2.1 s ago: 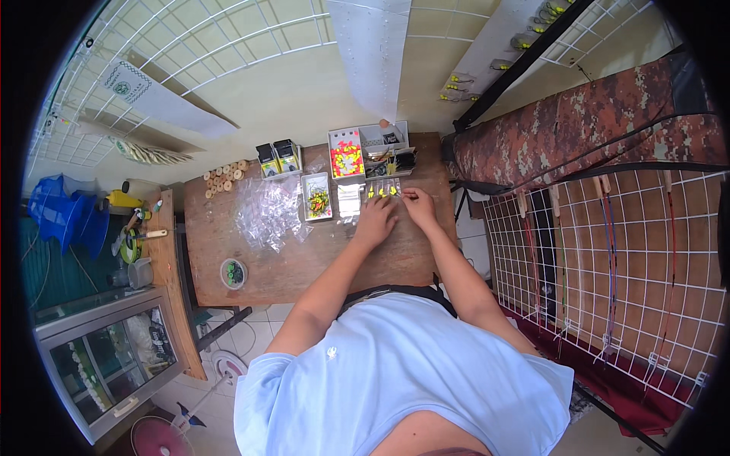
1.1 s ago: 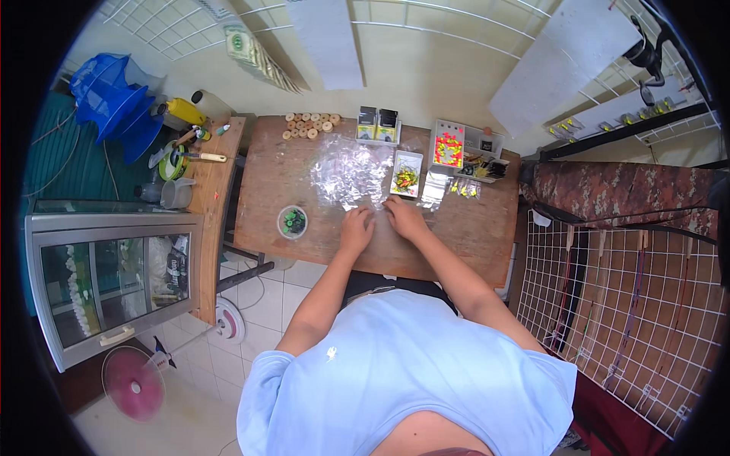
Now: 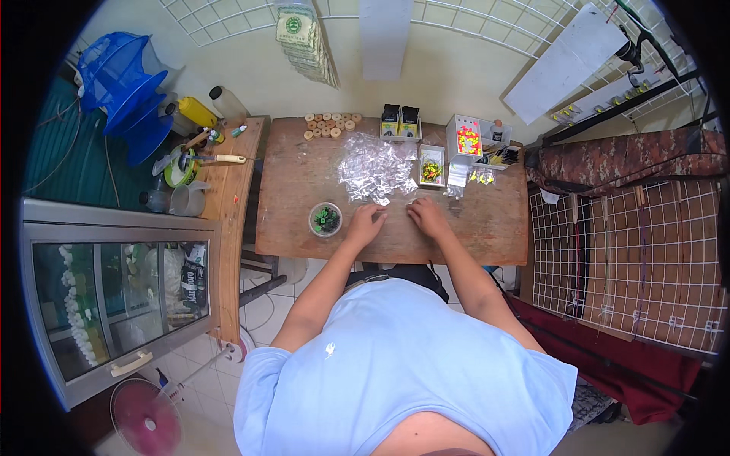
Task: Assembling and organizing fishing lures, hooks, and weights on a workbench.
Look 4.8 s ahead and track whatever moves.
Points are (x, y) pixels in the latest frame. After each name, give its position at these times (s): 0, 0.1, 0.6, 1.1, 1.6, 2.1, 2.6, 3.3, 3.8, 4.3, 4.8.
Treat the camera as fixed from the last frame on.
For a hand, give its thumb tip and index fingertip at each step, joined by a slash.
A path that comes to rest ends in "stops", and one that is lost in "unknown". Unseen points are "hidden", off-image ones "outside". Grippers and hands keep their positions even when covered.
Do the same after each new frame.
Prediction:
small clear plastic bag: hidden (409, 207) (400, 210) (408, 202) (440, 195) (449, 199) (448, 199) (453, 188) (452, 189) (446, 195) (444, 189)
left hand: (385, 217)/(383, 208) (387, 215)/(384, 205) (396, 202)/(397, 198) (407, 198)/(404, 197) (439, 192)/(437, 189) (450, 198)/(448, 189) (452, 205)/(447, 191) (457, 197)/(452, 181) (455, 197)/(446, 184) (451, 201)/(449, 185) (447, 190)/(442, 181)
right hand: (409, 213)/(409, 207) (409, 208)/(408, 204) (404, 202)/(402, 195) (411, 203)/(409, 196) (446, 192)/(443, 187) (455, 197)/(452, 195) (461, 199)/(461, 190) (461, 187)/(459, 187) (463, 190)/(456, 187) (460, 190)/(447, 194) (461, 177)/(454, 179)

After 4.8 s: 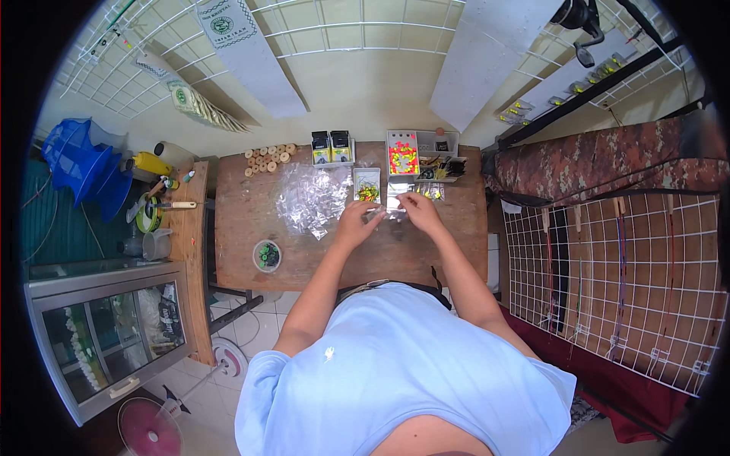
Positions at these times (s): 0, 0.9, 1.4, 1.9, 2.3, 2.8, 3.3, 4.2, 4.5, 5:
small clear plastic bag: (379, 214) (372, 204) (380, 208) (379, 221) (376, 216) (369, 210) (366, 206) (373, 216) stops
small yellow bead: hidden hidden (392, 202) (386, 216) hidden hidden hidden hidden hidden hidden
small yellow bead: hidden hidden hidden hidden hidden hidden (404, 152) (388, 207) stops
left hand: (382, 216)/(377, 206) (371, 200)/(377, 195) (376, 206)/(383, 200) (385, 224)/(384, 211) (381, 221)/(377, 209) (375, 211)/(370, 201) (376, 207)/(372, 198) (382, 220)/(377, 206) stops
right hand: (400, 198)/(396, 199) (399, 185)/(398, 180) (394, 204)/(394, 199) (390, 216)/(391, 212) (395, 206)/(395, 202) (397, 163)/(398, 160) (403, 154)/(404, 149) (391, 207)/(393, 199) (391, 208)/(393, 201) (387, 208)/(388, 201)

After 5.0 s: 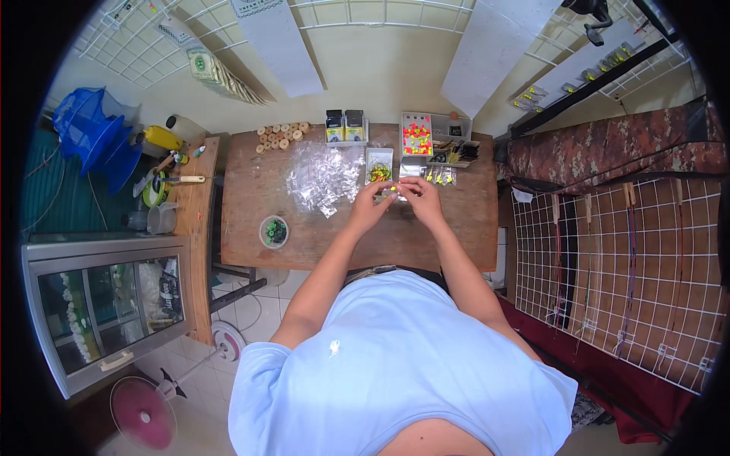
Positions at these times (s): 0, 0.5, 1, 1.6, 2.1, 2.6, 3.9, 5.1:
small clear plastic bag: (388, 194) (385, 184) (379, 186) (371, 185) (373, 186) (373, 185) (388, 192) (386, 210)
small yellow bead: hidden hidden hidden hidden hidden (417, 149) (399, 191) (417, 196)
left hand: (395, 197)/(392, 184) (392, 189)/(386, 172) (388, 189)/(383, 177) (382, 185)/(378, 175) (384, 187)/(380, 177) (385, 187)/(380, 177) (392, 196)/(389, 182) (394, 214)/(390, 202)
right hand: (398, 188)/(399, 181) (397, 182)/(395, 174) (422, 161)/(423, 157) (418, 156)/(418, 151) (417, 154)/(419, 150) (417, 151)/(422, 146) (402, 188)/(405, 179) (416, 202)/(419, 195)

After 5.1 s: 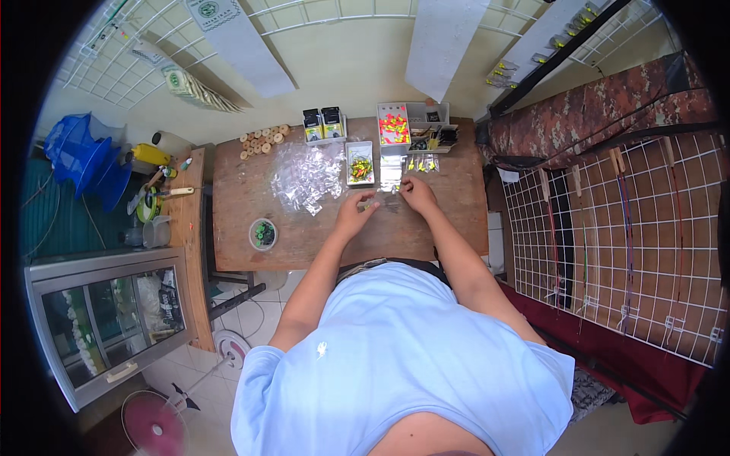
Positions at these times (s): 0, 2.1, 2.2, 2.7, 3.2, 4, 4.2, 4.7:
small clear plastic bag: (370, 203) (373, 193) (372, 192) (369, 188) (376, 198) (392, 205) (397, 203) (428, 201)
small yellow bead: (401, 187) (381, 189) (382, 187) hidden hidden hidden hidden hidden
left hand: (378, 206)/(373, 195) (381, 199)/(374, 179) (380, 197)/(372, 177) (376, 191)/(366, 174) (378, 193)/(367, 178) (387, 203)/(387, 201) (393, 200)/(393, 199) (424, 198)/(422, 195)
right hand: (401, 193)/(403, 185) (386, 190)/(381, 181) (387, 187)/(383, 179) (393, 183)/(391, 178) (384, 188)/(381, 188) (398, 198)/(398, 199) (405, 197)/(404, 197) (432, 196)/(430, 195)

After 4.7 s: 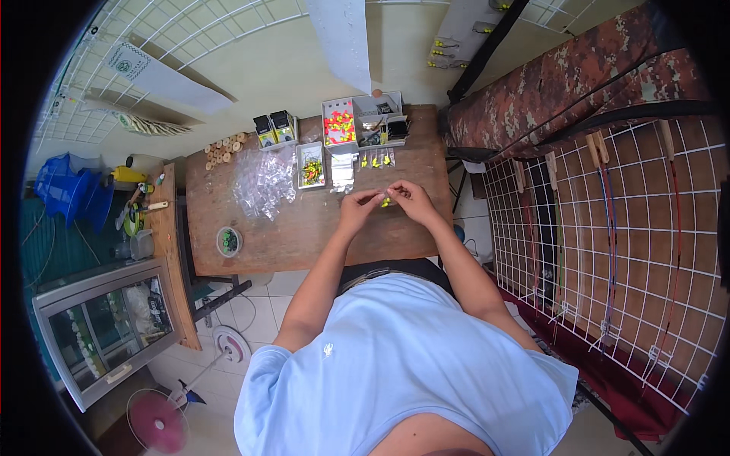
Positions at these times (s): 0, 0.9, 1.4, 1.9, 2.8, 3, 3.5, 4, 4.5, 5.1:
small clear plastic bag: (386, 198) (381, 200) (384, 192) (390, 184) (396, 181) (397, 172) (396, 158) stops
left hand: (380, 196)/(380, 192) (379, 189)/(379, 194) (385, 192)/(382, 186) (386, 182)/(387, 178) (396, 180)/(395, 176) (392, 175)/(392, 173) (389, 172)/(390, 170) (377, 178)/(378, 174) (320, 195)/(322, 189) (286, 190)/(285, 184)
right hand: (389, 193)/(388, 192) (388, 193)/(387, 192) (391, 187)/(392, 186) (396, 182)/(395, 180) (400, 179)/(399, 179) (401, 171)/(401, 171) (402, 163)/(405, 158) (397, 177)/(399, 172) (335, 195)/(334, 192) (302, 172)/(299, 166)

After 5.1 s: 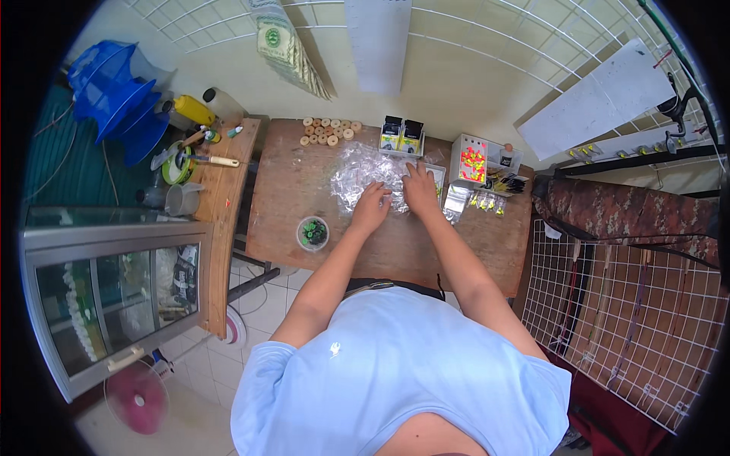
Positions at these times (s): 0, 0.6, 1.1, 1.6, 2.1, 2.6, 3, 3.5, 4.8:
small clear plastic bag: hidden (397, 186) (395, 214) (401, 234) (423, 229) (447, 222) (453, 224) (452, 229) (448, 228)
left hand: (389, 200)/(388, 193) (390, 195)/(388, 187) (391, 212)/(396, 209) (399, 234)/(399, 228) (420, 229)/(423, 224) (442, 226)/(439, 218) (452, 225)/(451, 219) (450, 229)/(448, 223) (448, 239)/(446, 220)
right hand: (407, 187)/(406, 179) (406, 183)/(408, 176) (399, 216)/(399, 210) (407, 240)/(408, 230) (430, 233)/(432, 224) (451, 226)/(450, 216) (459, 229)/(459, 220) (459, 231)/(458, 222) (460, 237)/(461, 225)

